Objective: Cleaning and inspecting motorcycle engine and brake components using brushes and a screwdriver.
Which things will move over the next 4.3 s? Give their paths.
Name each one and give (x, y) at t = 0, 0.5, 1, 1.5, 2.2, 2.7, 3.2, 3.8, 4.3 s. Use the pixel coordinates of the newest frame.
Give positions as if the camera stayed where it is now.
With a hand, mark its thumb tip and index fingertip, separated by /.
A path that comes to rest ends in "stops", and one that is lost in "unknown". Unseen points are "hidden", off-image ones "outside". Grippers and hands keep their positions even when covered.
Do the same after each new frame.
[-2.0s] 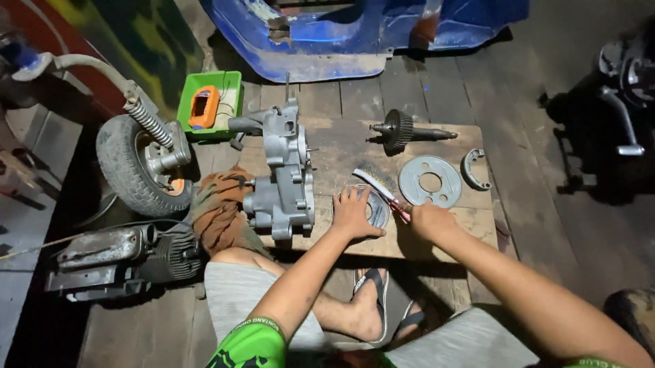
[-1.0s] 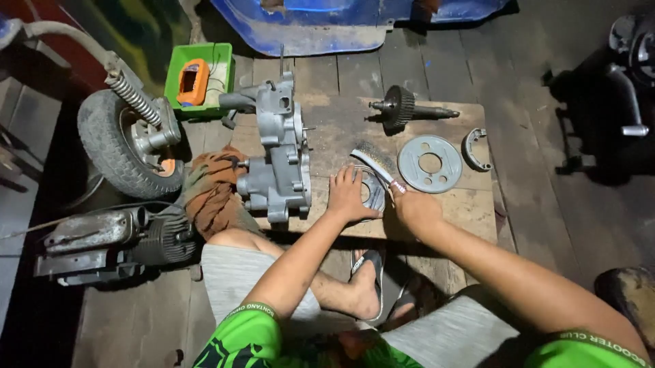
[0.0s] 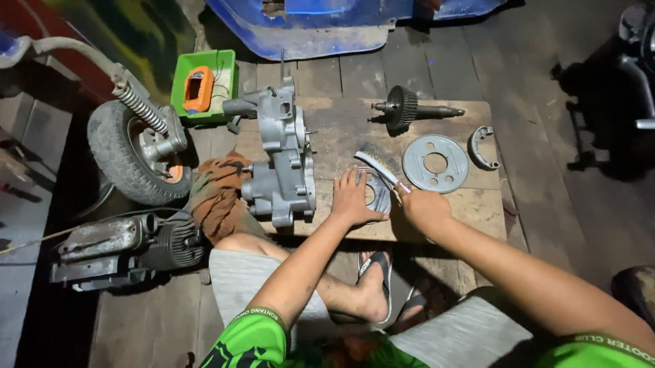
right hand: (406, 201)/(409, 206) (405, 206)/(396, 194) (407, 205)/(396, 192) (407, 204)/(395, 194) (407, 203)/(399, 193) (407, 200)/(402, 198) (407, 198)/(398, 191) (406, 197)/(401, 194) (420, 216)/(412, 199)

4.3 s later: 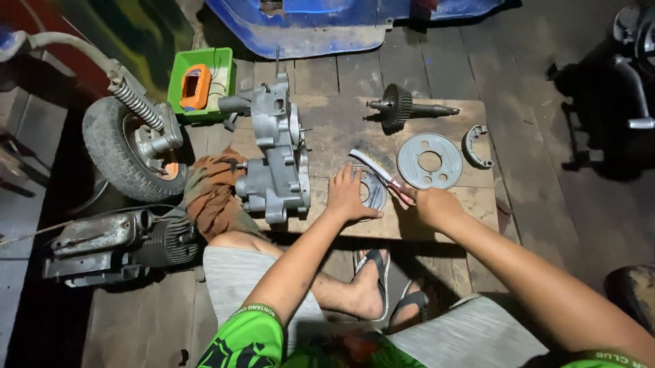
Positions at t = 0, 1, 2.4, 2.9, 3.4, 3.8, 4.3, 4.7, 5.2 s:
dark greasy round brake backing plate: (361, 191) (359, 191) (362, 190) (361, 192) (361, 192) (361, 195) (362, 202) (362, 208) (359, 191)
left hand: (380, 216)/(359, 170) (378, 216)/(359, 170) (381, 218)/(360, 171) (383, 216)/(360, 170) (382, 215)/(360, 170) (375, 203)/(353, 173) (366, 199)/(335, 173) (346, 184)/(351, 187) (331, 164)/(346, 176)
right hand: (413, 213)/(405, 196) (412, 204)/(397, 190) (407, 201)/(398, 187) (410, 200)/(403, 188) (407, 199)/(403, 191) (412, 200)/(404, 190) (410, 199)/(397, 186) (413, 199)/(402, 189) (408, 198)/(395, 181)

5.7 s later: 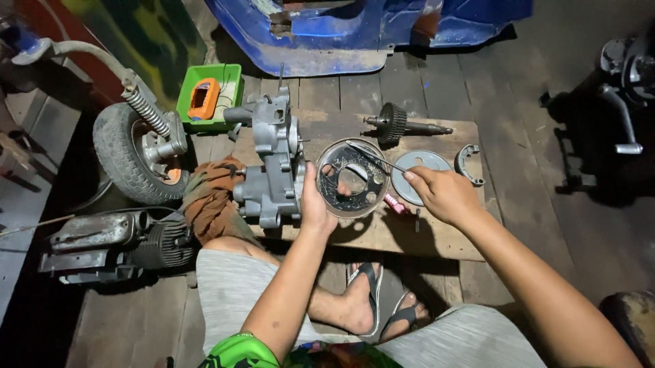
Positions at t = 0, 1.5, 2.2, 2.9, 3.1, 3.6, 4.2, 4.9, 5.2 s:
dark greasy round brake backing plate: (351, 179) (360, 192) (361, 194) (362, 190) (375, 196) (379, 204) (382, 204) (375, 203) (377, 201)
long screwdriver with amber handle: (403, 172) (410, 176) (408, 183) (406, 185) (408, 201) (451, 196) (452, 200) (446, 208) (446, 207)
left hand: (308, 164)/(329, 169) (324, 169)/(346, 178) (330, 169)/(349, 180) (343, 172)/(353, 195) (361, 183)/(367, 206) (365, 193)/(378, 199) (351, 183)/(366, 185) stops
right hand: (410, 175)/(409, 175) (414, 181)/(430, 183) (407, 185)/(420, 189) (402, 187)/(415, 192) (387, 198)/(392, 201) (395, 184)/(401, 177) (400, 186)/(389, 173) (392, 196)/(382, 173) (393, 194)/(381, 169)

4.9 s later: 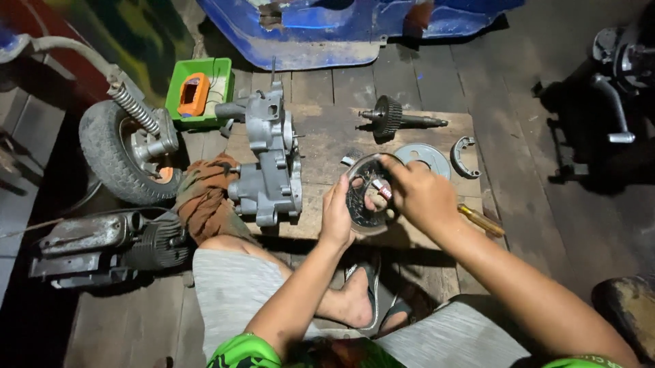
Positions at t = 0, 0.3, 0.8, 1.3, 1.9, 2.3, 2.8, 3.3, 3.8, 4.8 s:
dark greasy round brake backing plate: (372, 195) (375, 193) (380, 191) (378, 193) (386, 188) (380, 189) (380, 189) (377, 188) (375, 199) (381, 217)
long screwdriver with amber handle: (444, 199) (444, 198) (426, 208) (426, 210) (432, 213) (434, 204) (434, 209) (444, 207) (451, 207) (457, 198)
left hand: (348, 174)/(364, 172) (350, 175)/(366, 174) (352, 177)/(371, 177) (353, 179)/(370, 172) (359, 181)/(377, 185) (357, 178)/(377, 180) (358, 177)/(375, 172) (358, 180)/(372, 167) (335, 170)/(354, 179) (356, 183)/(369, 197)
right hand: (390, 188)/(379, 165) (390, 186)/(378, 161) (384, 199)/(369, 177) (382, 199)/(370, 183) (386, 201)/(373, 188) (385, 198)/(376, 187) (387, 200)/(374, 182) (401, 182)/(388, 167) (402, 182)/(393, 169) (400, 198)/(388, 190)

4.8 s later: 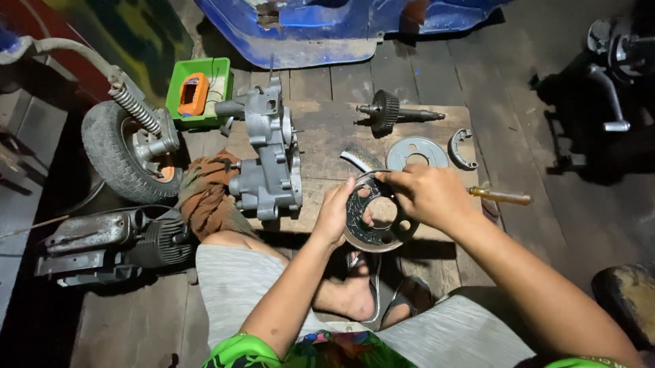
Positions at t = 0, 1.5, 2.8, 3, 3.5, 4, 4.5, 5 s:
dark greasy round brake backing plate: (380, 211) (370, 202) (376, 195) (372, 189) (363, 190) (358, 187) (357, 184) (374, 203)
long screwdriver with amber handle: (453, 188) (429, 193) (426, 194) (422, 197) (438, 189) (442, 173) (436, 184) (433, 182)
left hand: (354, 178)/(368, 191) (353, 177)/(368, 185) (346, 175)/(364, 180) (345, 177)/(363, 182) (336, 174)/(353, 178) (317, 170)/(332, 176) (313, 172)/(330, 176) (342, 179)/(365, 189)
right hand: (398, 190)/(386, 183) (388, 189)/(372, 177) (384, 190)/(372, 175) (381, 189)/(371, 176) (389, 173)/(382, 162) (406, 153)/(397, 144) (398, 156)/(390, 154) (394, 157)/(387, 153)

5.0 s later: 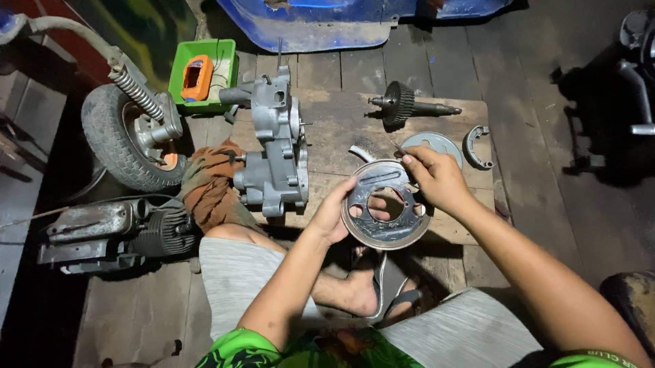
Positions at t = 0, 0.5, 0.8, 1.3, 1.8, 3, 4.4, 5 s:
dark greasy round brake backing plate: (385, 204) (360, 208) (354, 206) (352, 201) stops
long screwdriver with amber handle: (448, 185) (433, 190) (415, 203) hidden hidden hidden hidden (416, 203)
left hand: (352, 177)/(376, 188) (355, 184)/(346, 182) (351, 185)/(337, 179) (375, 214)/(360, 187) (372, 216)/(359, 188) stops
right hand: (408, 156)/(401, 151) (410, 183)/(403, 172) (393, 200)/(388, 192) (392, 204)/(384, 194) (381, 196)/(374, 191) (375, 193)/(371, 190) (371, 192)/(366, 189) (377, 188)/(387, 188)

